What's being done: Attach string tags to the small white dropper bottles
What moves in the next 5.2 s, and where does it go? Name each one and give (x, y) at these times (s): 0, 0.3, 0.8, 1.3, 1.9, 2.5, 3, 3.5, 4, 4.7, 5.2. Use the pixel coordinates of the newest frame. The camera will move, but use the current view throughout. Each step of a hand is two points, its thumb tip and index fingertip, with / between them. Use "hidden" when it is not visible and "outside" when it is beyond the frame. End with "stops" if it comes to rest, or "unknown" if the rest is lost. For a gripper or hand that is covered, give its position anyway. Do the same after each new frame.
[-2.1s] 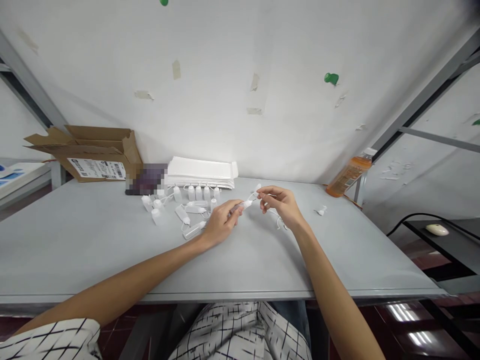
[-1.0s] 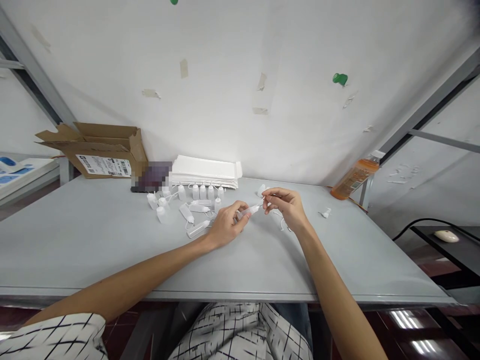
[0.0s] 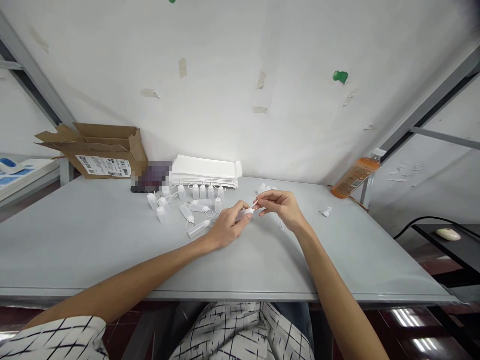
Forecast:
small white dropper bottle with cap and tag: (246, 212) (245, 210) (245, 210) (245, 211) (244, 211) (247, 201) (224, 198) (219, 200) (225, 197) stops
left hand: (250, 214)/(250, 216) (250, 209)/(246, 219) (248, 208)/(247, 217) (248, 208)/(249, 216) (248, 209)/(249, 216) (242, 202)/(246, 201) (211, 170)/(217, 176) (213, 172)/(218, 178) (235, 200)/(237, 208) (242, 214)/(240, 223) (246, 217)/(248, 221)
right hand: (258, 202)/(258, 201) (257, 203)/(257, 203) (255, 205)/(253, 206) (255, 203)/(255, 205) (253, 203)/(254, 205) (263, 191)/(263, 185) (238, 191)/(231, 182) (231, 193)/(224, 184) (265, 182)/(261, 175) (277, 192)/(273, 189) (284, 190)/(286, 191)

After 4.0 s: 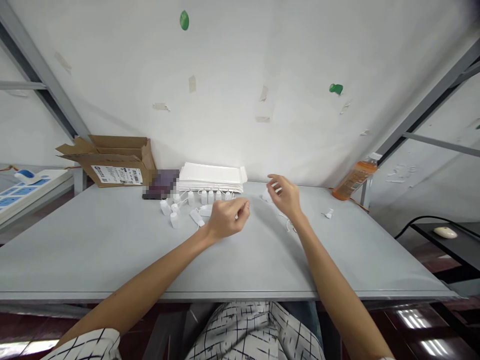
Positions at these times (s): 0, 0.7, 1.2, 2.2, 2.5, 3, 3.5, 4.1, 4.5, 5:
small translucent dropper bottle: (278, 196) (278, 196) (285, 197) (257, 220) (257, 219) (254, 216) (254, 215) (251, 213) stops
thin white string tag: hidden hidden hidden (285, 214) (286, 213) (267, 206) (267, 206) (261, 210) (263, 210) (265, 206)
left hand: (244, 204)/(246, 212) (249, 218)/(247, 226) (253, 220)/(255, 223) (258, 222)/(257, 218) (258, 222)/(257, 218) (256, 219)/(255, 221) (255, 216)/(257, 217) (252, 212)/(255, 213) (251, 210)/(255, 209) (259, 210)/(260, 214)
right hand: (270, 186)/(266, 180) (281, 195)/(276, 193) (288, 194)/(290, 195) (288, 211)/(295, 216) (287, 210)/(292, 214) (260, 206)/(261, 210) (259, 206)/(259, 211) (256, 214)/(254, 214) (256, 212)/(253, 208) (262, 208)/(258, 205)

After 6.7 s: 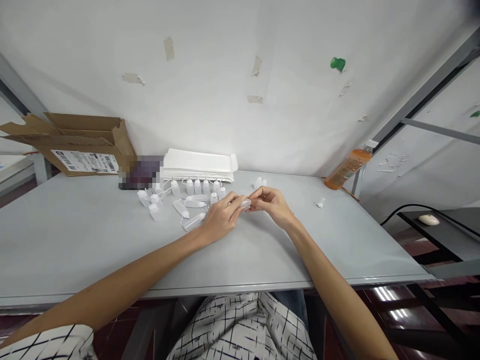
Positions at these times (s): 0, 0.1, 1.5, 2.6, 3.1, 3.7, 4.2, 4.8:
thin white string tag: (253, 200) (254, 199) (254, 192) (253, 189) (258, 193) (260, 197) (259, 197) (256, 199)
left hand: (242, 205)/(247, 201) (243, 206)/(248, 202) (247, 195)/(246, 206) (247, 200)/(252, 192) (245, 198)/(251, 197) (246, 199)/(251, 202) (247, 201)/(251, 202) (246, 207)/(249, 204)

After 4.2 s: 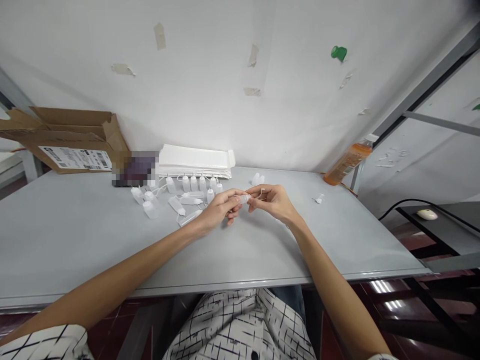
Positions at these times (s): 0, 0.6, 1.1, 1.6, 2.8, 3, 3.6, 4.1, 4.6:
small white dropper cap: hidden hidden hidden hidden hidden hidden hidden (288, 212) (299, 219)
left hand: (244, 197)/(248, 198) (243, 204)/(246, 200) (245, 200)/(244, 184) (247, 196)/(247, 197) (245, 201)/(247, 199) (244, 201)/(247, 200) (243, 202)/(244, 195) (246, 205)/(245, 204) (243, 201)/(240, 207)
right hand: (246, 200)/(244, 196) (245, 199)/(243, 197) (248, 195)/(248, 195) (247, 196)/(247, 196) (246, 200)/(250, 200) (247, 201)/(250, 200) (248, 198)/(248, 196) (272, 195)/(274, 198) (295, 216)/(300, 214)

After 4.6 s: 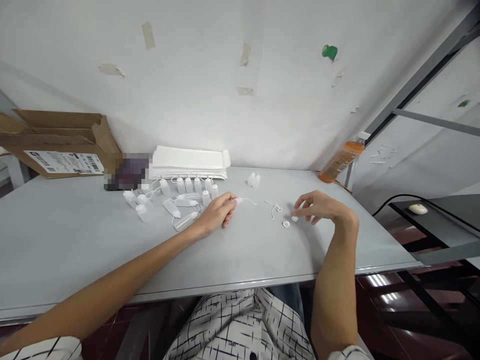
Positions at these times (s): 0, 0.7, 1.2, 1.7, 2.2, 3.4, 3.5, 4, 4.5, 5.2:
small white dropper cap: (295, 218) (267, 194) (246, 206) (247, 204) (242, 203) stops
left hand: (238, 201)/(236, 207) (241, 201)/(241, 205) (241, 203)/(241, 208) (241, 202)/(241, 208) (242, 203)/(242, 209) (241, 211)/(244, 210) stops
right hand: (291, 215)/(295, 213) (270, 191)/(269, 192) (247, 201)/(247, 205) (249, 198)/(249, 202) (246, 202)/(246, 205) (243, 194)/(256, 213) (244, 196)/(252, 210) (243, 199)/(253, 212) (241, 199)/(249, 211) (239, 200)/(253, 211)

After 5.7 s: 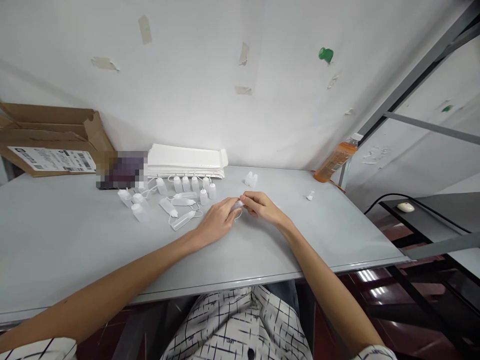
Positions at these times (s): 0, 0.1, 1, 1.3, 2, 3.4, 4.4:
small translucent dropper bottle: (237, 205) (237, 207) (233, 199) (231, 198) (235, 208) (234, 205) (230, 189)
thin white string tag: (239, 214) (239, 214) (239, 205) (236, 206) (241, 191) (241, 198) (229, 179)
small white dropper cap: (241, 201) (241, 204) (237, 194) (234, 193) (238, 198) (238, 200) (229, 182)
left hand: (240, 208)/(242, 209) (239, 209)/(240, 212) (241, 199)/(235, 206) (237, 199)/(233, 205) (241, 200)/(240, 211) (239, 204)/(242, 207) (195, 160)/(199, 179)
right hand: (239, 196)/(251, 208) (238, 197)/(252, 209) (248, 198)/(245, 199) (239, 210)/(234, 206) (243, 188)/(245, 194) (245, 190)/(245, 196) (228, 179)/(226, 182)

